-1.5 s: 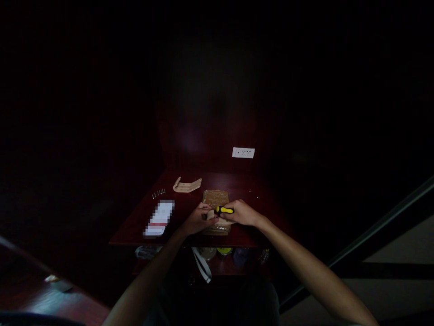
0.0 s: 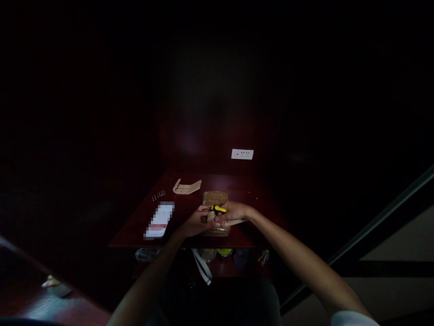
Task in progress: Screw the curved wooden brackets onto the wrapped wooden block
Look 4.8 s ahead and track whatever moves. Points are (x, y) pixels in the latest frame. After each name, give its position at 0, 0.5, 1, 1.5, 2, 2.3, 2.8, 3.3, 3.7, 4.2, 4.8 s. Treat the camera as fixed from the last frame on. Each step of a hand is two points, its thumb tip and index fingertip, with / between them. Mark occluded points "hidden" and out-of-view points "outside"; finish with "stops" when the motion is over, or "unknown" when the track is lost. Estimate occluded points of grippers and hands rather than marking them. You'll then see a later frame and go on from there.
yellow and black screwdriver: (219, 208) (219, 209) (219, 208) (218, 209) (219, 208) (219, 209) (219, 208) (219, 208) (218, 208) (222, 195) (221, 196)
right hand: (217, 221)/(218, 222) (218, 221)/(218, 221) (218, 221)/(219, 222) (219, 221)/(219, 222) (218, 222)/(220, 223) (219, 222)/(219, 223) (218, 223)/(219, 222) (218, 222)/(217, 222) (217, 222)/(217, 222) (217, 201)/(223, 207) (222, 200)/(219, 195)

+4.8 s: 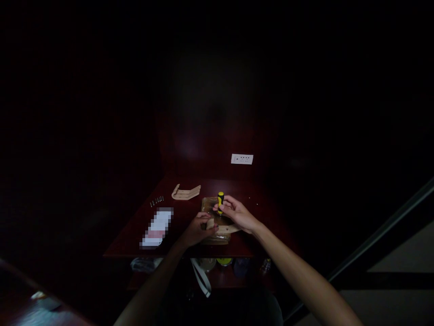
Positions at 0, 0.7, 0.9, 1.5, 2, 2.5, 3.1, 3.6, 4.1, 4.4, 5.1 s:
yellow and black screwdriver: (220, 203) (226, 204) (226, 205) (221, 212) (221, 212) (217, 214) stops
right hand: (221, 207)/(218, 202) (229, 208)/(224, 201) (227, 209)/(222, 202) (223, 215)/(216, 207) (222, 216)/(215, 208) (221, 214)/(211, 202) (221, 212)/(213, 206) (220, 213)/(212, 209) (214, 215)/(216, 211) (217, 214)/(217, 210) (217, 218)/(217, 212)

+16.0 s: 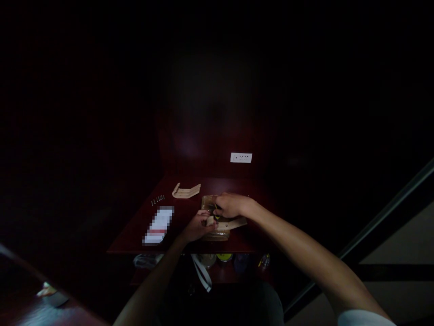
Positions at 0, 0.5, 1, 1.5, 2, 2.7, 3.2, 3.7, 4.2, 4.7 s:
right hand: (216, 213)/(217, 209) (216, 213)/(214, 211) (218, 217)/(211, 209) (215, 216)/(215, 213) (216, 212)/(214, 206) (218, 216)/(213, 210) (213, 213)/(212, 207) (213, 212)/(211, 209) (215, 211)/(206, 206) (219, 214)/(208, 201)

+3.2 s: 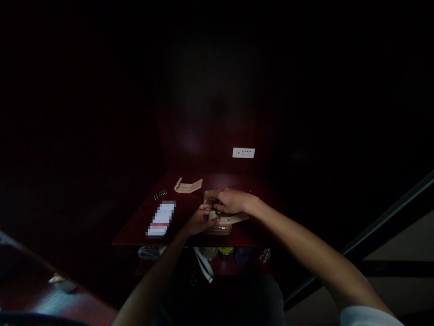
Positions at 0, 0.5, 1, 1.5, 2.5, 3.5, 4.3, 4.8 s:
right hand: (215, 208)/(214, 202) (215, 207)/(213, 204) (217, 206)/(208, 201) (221, 209)/(210, 196) (223, 210)/(215, 198) stops

